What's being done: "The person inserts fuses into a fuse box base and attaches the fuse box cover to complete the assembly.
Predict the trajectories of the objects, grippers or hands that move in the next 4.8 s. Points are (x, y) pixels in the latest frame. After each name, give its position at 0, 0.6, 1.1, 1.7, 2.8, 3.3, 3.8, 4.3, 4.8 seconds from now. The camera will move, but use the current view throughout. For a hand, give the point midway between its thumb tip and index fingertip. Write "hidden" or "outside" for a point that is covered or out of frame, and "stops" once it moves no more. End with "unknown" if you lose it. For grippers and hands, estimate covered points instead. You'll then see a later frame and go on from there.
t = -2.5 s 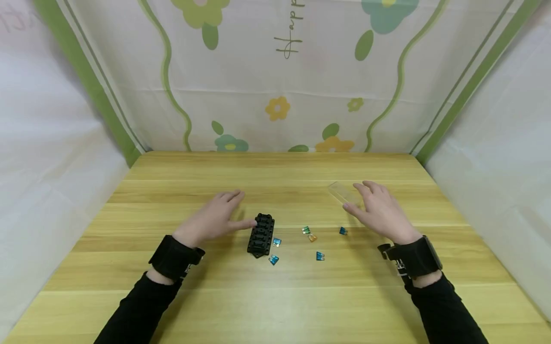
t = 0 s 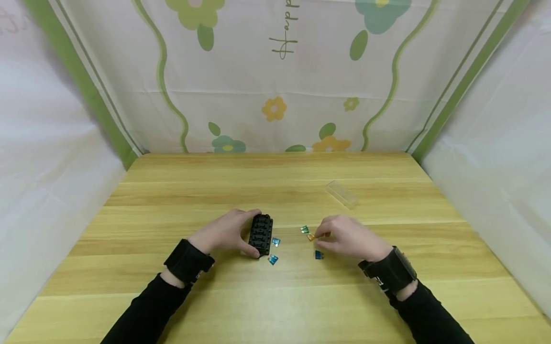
blue blade fuse: (319, 255) (318, 255) (318, 254) (317, 254) hidden (312, 240) (313, 230) (310, 229) (307, 226)
right hand: (315, 246) (314, 259) (316, 262) (316, 261) (318, 261) (312, 245) (312, 237) (311, 234) (309, 231)

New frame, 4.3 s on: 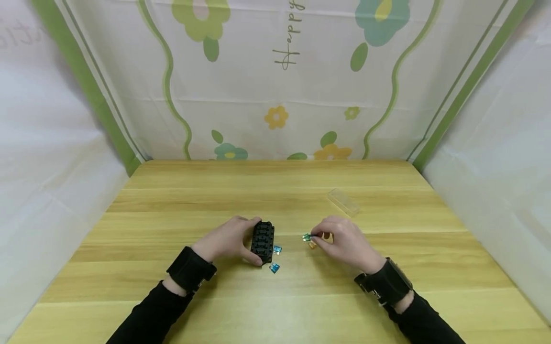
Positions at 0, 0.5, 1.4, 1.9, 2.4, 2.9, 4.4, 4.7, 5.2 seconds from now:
blue blade fuse: (312, 235) (309, 233) (306, 232) (296, 229) (281, 223) (273, 220) (261, 217) stops
right hand: (312, 240) (311, 237) (308, 237) (298, 234) (282, 227) (274, 223) (262, 217) (262, 218) (262, 222)

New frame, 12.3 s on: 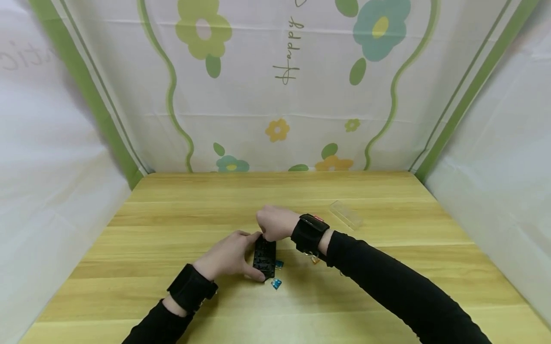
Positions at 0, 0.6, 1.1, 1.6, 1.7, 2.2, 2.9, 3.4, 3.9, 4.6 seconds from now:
right hand: (267, 234) (264, 231) (268, 232) (264, 229) (265, 230) (270, 236) (273, 237) (272, 234) (278, 235) (281, 261)

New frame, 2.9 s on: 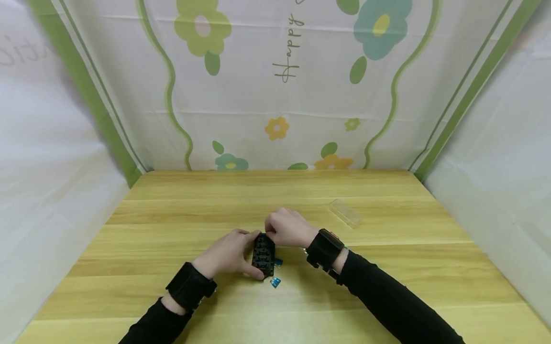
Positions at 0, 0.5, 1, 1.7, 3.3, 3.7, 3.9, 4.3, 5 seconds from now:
right hand: (271, 236) (270, 233) (276, 234) (279, 261) (278, 283) (277, 287) stops

